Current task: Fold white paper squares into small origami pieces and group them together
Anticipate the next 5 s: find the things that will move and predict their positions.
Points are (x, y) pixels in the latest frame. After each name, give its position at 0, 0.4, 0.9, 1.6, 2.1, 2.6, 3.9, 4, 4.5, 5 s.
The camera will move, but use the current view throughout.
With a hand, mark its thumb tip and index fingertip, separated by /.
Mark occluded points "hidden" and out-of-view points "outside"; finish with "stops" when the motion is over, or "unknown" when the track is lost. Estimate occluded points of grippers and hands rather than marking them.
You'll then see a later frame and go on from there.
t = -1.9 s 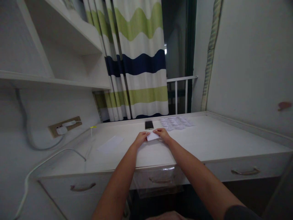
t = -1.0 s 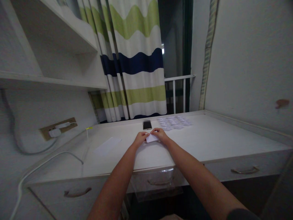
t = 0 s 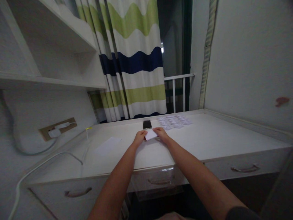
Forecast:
folded white paper: (151, 134) (149, 132) (150, 133) (148, 135) (148, 134) (148, 137) (147, 138) (147, 138) (146, 138) (145, 138)
left hand: (149, 131)/(148, 134) (146, 131)/(146, 131) (150, 133)/(149, 133) (149, 133)/(148, 130) (146, 132)/(147, 131) (147, 132)/(146, 131) (146, 131)/(145, 131) stops
right hand: (152, 129)/(152, 133) (151, 129)/(152, 131) (151, 128)/(151, 131) (151, 133)/(150, 130) (153, 132)/(152, 130) (152, 134)/(150, 131) (149, 133)/(149, 133) (149, 133)/(148, 132) (149, 133)/(146, 131) (148, 135)/(144, 132)

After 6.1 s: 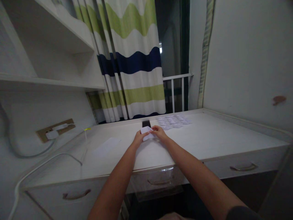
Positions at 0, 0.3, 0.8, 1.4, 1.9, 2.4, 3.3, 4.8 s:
left hand: (149, 132)/(148, 130) (149, 134)/(148, 131) (150, 136)/(149, 132) (151, 137)/(151, 133) (149, 136)/(149, 132) (148, 134)/(147, 130) (147, 134)/(146, 130) (151, 132)/(150, 136)

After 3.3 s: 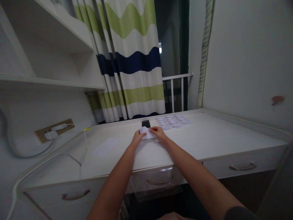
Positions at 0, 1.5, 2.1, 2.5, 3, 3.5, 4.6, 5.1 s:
folded white paper: (146, 133) (149, 137) stops
left hand: (146, 134)/(145, 130) (150, 132)/(149, 136) (151, 135)/(148, 138) (152, 135)/(149, 138) (152, 135)/(150, 138) (152, 135)/(148, 139) (149, 131)/(149, 135) (150, 135)/(149, 134)

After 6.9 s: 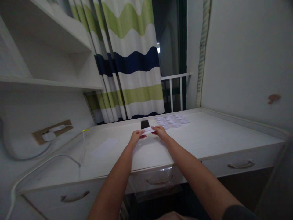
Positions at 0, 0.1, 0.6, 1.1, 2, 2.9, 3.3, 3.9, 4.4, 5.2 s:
left hand: (145, 130)/(146, 131) (145, 130)/(146, 131) (147, 132)/(147, 133) (146, 130)/(146, 130) (143, 129)/(142, 126) (145, 132)/(146, 130) (142, 130)/(142, 128) (141, 130)/(143, 130) (146, 133)/(147, 131) (146, 133)/(147, 130)
right hand: (150, 127)/(151, 129) (150, 127)/(151, 129) (149, 128)/(151, 131) (149, 129)/(153, 129) (150, 128)/(149, 126) (152, 130)/(149, 130) (152, 130)/(149, 130) (150, 132)/(148, 129) stops

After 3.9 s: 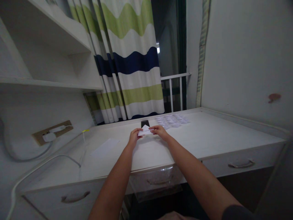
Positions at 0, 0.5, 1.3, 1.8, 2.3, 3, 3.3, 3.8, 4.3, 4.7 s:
folded white paper: (145, 130) (146, 131) (147, 131) (147, 131) (148, 130) (148, 132) (147, 133) (149, 134) stops
left hand: (141, 130)/(143, 130) (146, 133)/(147, 131) stops

